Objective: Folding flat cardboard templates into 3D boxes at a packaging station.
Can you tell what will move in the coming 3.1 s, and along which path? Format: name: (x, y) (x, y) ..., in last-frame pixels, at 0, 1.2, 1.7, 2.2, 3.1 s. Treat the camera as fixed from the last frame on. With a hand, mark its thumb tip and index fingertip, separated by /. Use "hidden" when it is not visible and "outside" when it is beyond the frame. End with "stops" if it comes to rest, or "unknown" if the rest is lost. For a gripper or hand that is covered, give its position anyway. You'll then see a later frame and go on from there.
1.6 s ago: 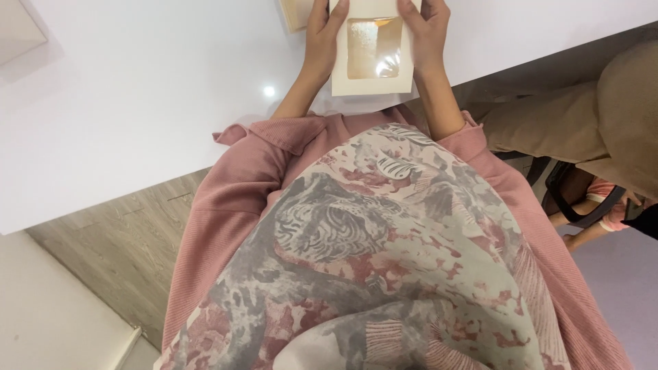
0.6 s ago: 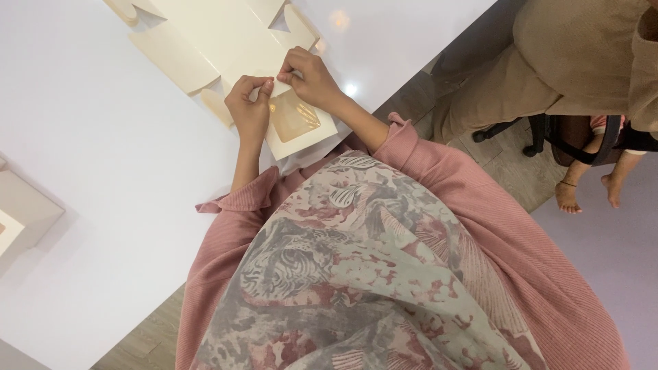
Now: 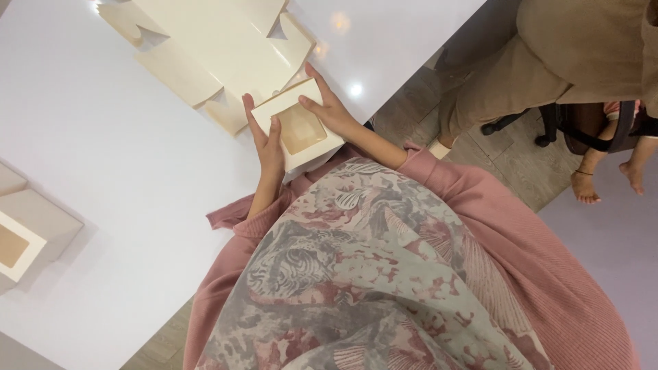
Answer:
assembled cream window box: (298, 127) (288, 94) (301, 76) (331, 74) (322, 94)
left hand: (273, 113)/(245, 95) (261, 96)/(239, 69) unknown
right hand: (301, 94)/(307, 63) (305, 70)/(313, 41) (326, 47)/(323, 41) (369, 56)/outside (359, 51)/outside

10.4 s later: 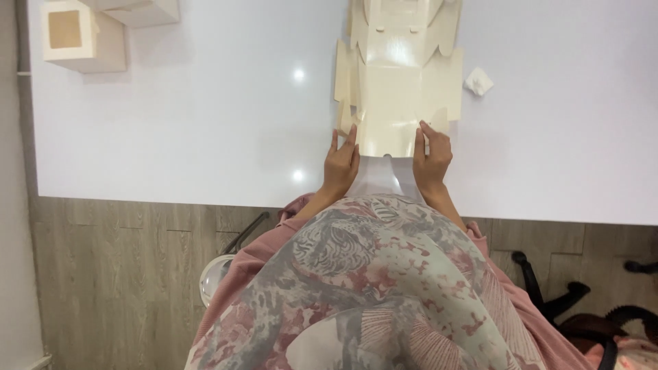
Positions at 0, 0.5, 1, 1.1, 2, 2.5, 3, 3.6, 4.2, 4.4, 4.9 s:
cream cardboard box template: (393, 77) (394, 60) (392, 52) (399, 53) (416, 61) (403, 67) (403, 60) (403, 69) (405, 69) (402, 68) (408, 68)
left hand: (355, 146)/(354, 128) (363, 122)/(353, 96) (376, 114)/(344, 78) (381, 117)/(348, 75) (379, 60)/(374, 73) (374, 83)/(370, 89) (379, 106)/(363, 60) (391, 148)/(400, 99) (376, 126)/(365, 112) (375, 123)/(362, 102) (390, 127)/(387, 106)
right hand: (420, 129)/(420, 125) (431, 100)/(421, 106) (449, 87)/(453, 63) (450, 105)/(468, 60) (452, 63)/(443, 63) (432, 82)/(425, 79) (425, 103)/(452, 66) (432, 122)/(448, 82) (447, 114)/(469, 76) (442, 123)/(464, 80) (379, 139)/(394, 109)

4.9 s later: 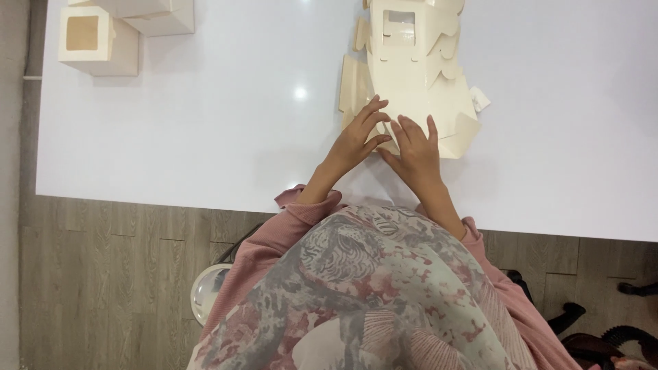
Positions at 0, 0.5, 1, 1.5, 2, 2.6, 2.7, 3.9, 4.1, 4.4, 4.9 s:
cream cardboard box template: (409, 82) (446, 86) (452, 94) (441, 99) (424, 123) (416, 129) (413, 129) (405, 105) (406, 109) (385, 122) (404, 126)
left hand: (392, 137)/(389, 117) (381, 100)/(370, 67) (407, 59)/(376, 18) (415, 65)/(387, 62) (419, 85)/(422, 69) (422, 103)/(435, 83) (426, 103)/(436, 79) (410, 53)/(387, 74) (384, 71)/(388, 82) (344, 110)/(348, 129) (394, 121)/(414, 110)
right hand: (380, 149)/(395, 121) (485, 88)/(491, 104) (495, 110)/(504, 131) (498, 113)/(497, 107) (472, 108)/(480, 114) (433, 124)/(444, 126) (428, 125)/(438, 127) (423, 126)/(421, 122) (412, 135)/(410, 143) (447, 132)/(456, 129) (427, 150)/(418, 141)

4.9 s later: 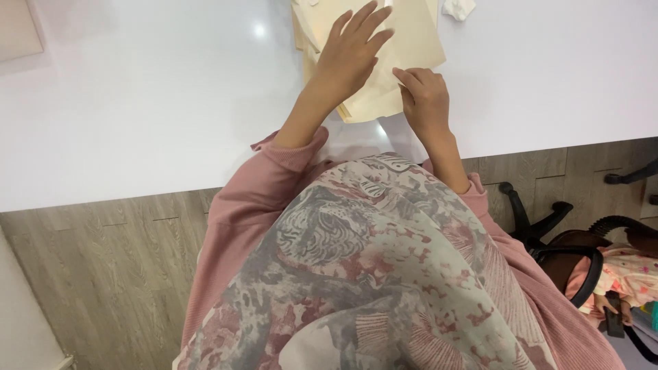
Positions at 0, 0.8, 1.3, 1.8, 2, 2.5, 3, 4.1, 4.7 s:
cream cardboard box template: (378, 57) (365, 59) (361, 51) (352, 51) (348, 51) (343, 25) (344, 12) (349, 15) (351, 14)
left hand: (365, 52)/(387, 34) (381, 48)/(378, 37) (380, 60)/(360, 11) (380, 64)/(355, 14) (379, 62)/(348, 21) (380, 64)/(376, 66) (376, 65)/(377, 56) (386, 63)/(389, 58) (400, 82)/(392, 60)
right hand: (408, 82)/(397, 72) (412, 89)/(396, 85) (407, 81)/(401, 74) (392, 78)/(393, 68) (389, 75)/(391, 58) (381, 65)/(389, 38) (379, 57)/(390, 35) (388, 53)/(397, 36) (398, 50)/(399, 30)

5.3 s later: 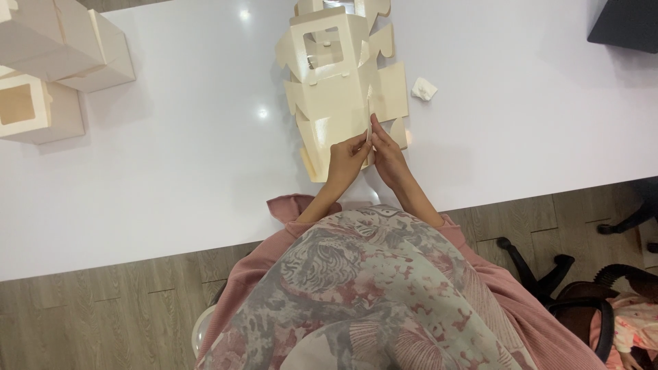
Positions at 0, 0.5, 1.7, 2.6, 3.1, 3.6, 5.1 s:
cream cardboard box template: (332, 101) (347, 103) (361, 111) (362, 105) (363, 98) (363, 121) (338, 164)
left hand: (371, 143)/(370, 132) (337, 134)/(332, 113) (335, 144)/(308, 87) (334, 125)/(319, 74) (329, 90)/(328, 84) (363, 136)/(344, 107) (319, 138)/(294, 142)
right hand: (373, 133)/(374, 114) (379, 134)/(385, 113) (388, 140)/(425, 79) (390, 136)/(422, 83) (392, 103)/(416, 84) (401, 100)/(418, 86) (355, 160)/(364, 152)

